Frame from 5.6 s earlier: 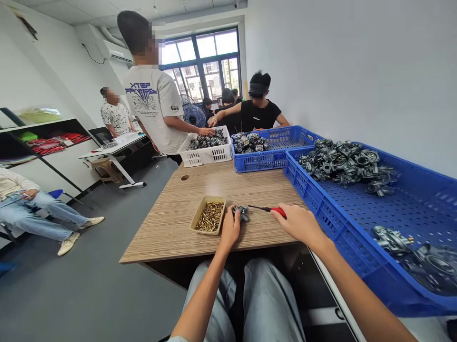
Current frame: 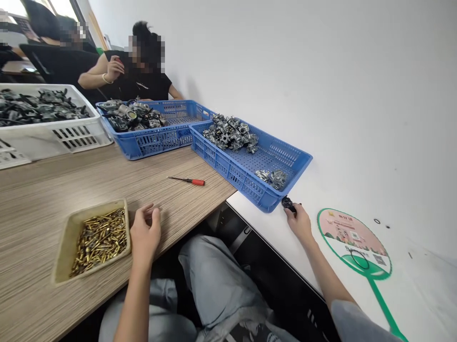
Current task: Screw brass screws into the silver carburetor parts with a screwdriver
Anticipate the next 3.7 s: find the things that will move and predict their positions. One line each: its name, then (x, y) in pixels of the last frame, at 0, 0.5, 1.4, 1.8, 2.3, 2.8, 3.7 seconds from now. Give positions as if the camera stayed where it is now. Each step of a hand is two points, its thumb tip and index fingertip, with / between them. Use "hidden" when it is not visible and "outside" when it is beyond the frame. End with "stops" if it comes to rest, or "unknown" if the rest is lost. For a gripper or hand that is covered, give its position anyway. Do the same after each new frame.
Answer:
black wristwatch: (288, 203) (296, 200) (290, 204) stops
right hand: (286, 207)/(288, 208) (293, 205)/(293, 207) (302, 184)/(303, 179) (220, 140)/(221, 141) (206, 136)/(209, 133) (205, 139)/(208, 137) (206, 141)/(209, 139)

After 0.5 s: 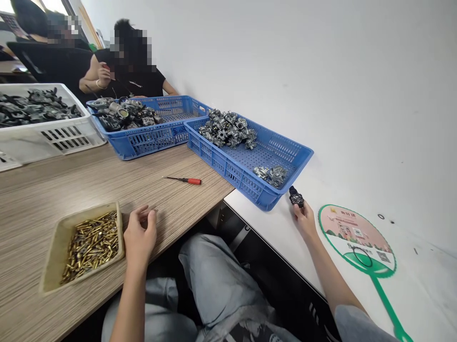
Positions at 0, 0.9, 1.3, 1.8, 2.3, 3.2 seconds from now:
right hand: (293, 203)/(293, 205) (302, 181)/(303, 175) (215, 137)/(217, 138) (202, 133)/(205, 130) (201, 136)/(204, 134) (202, 138)/(205, 136)

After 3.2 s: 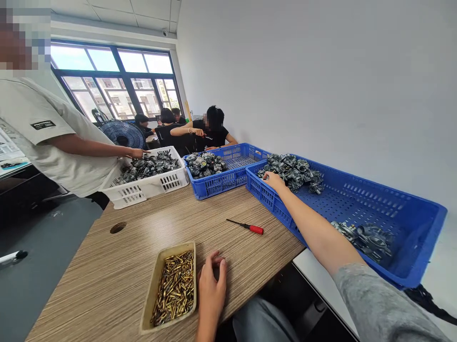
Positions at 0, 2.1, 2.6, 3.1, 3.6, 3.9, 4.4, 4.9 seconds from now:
silver carburetor part: hidden hidden hidden hidden hidden (276, 163) (252, 185) (226, 257)
right hand: (262, 181)/(264, 178) (373, 207)/(378, 203) unknown

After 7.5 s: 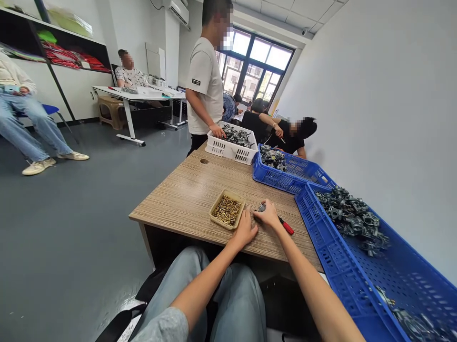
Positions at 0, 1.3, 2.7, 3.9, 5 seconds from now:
silver carburetor part: (259, 210) (259, 218) stops
left hand: (256, 227)/(251, 206) (256, 227)/(256, 208) (229, 205)/(230, 208) (229, 207)/(229, 209) (225, 206)/(225, 207)
right hand: (255, 212)/(260, 204) (292, 232)/(289, 226) (291, 237)/(290, 226) stops

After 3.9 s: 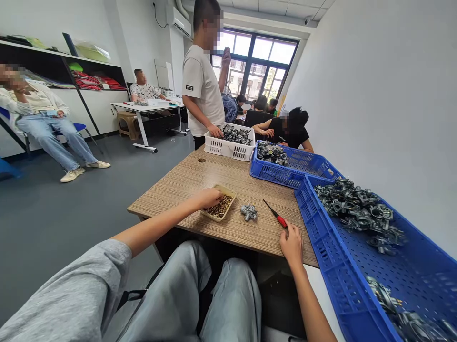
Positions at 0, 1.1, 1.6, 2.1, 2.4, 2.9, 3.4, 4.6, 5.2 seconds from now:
left hand: (218, 200)/(219, 203) (215, 200)/(215, 201) (215, 201)/(214, 202) (216, 201)/(218, 201) (219, 197)/(223, 196) (216, 187)/(219, 185) (214, 190)/(219, 188) (190, 199)/(188, 198) (187, 197)/(187, 198)

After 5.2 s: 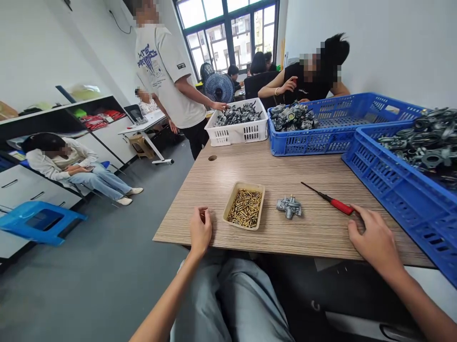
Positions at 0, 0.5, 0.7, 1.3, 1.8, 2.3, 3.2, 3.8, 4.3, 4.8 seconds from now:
left hand: (207, 210)/(208, 209) (208, 209)/(208, 209) (208, 207)/(206, 208) (210, 203)/(208, 205) (223, 194)/(220, 193) (249, 216)/(252, 217) (251, 221)/(255, 221) (251, 220)/(254, 227) (247, 223)/(251, 227) (247, 222)/(251, 226)

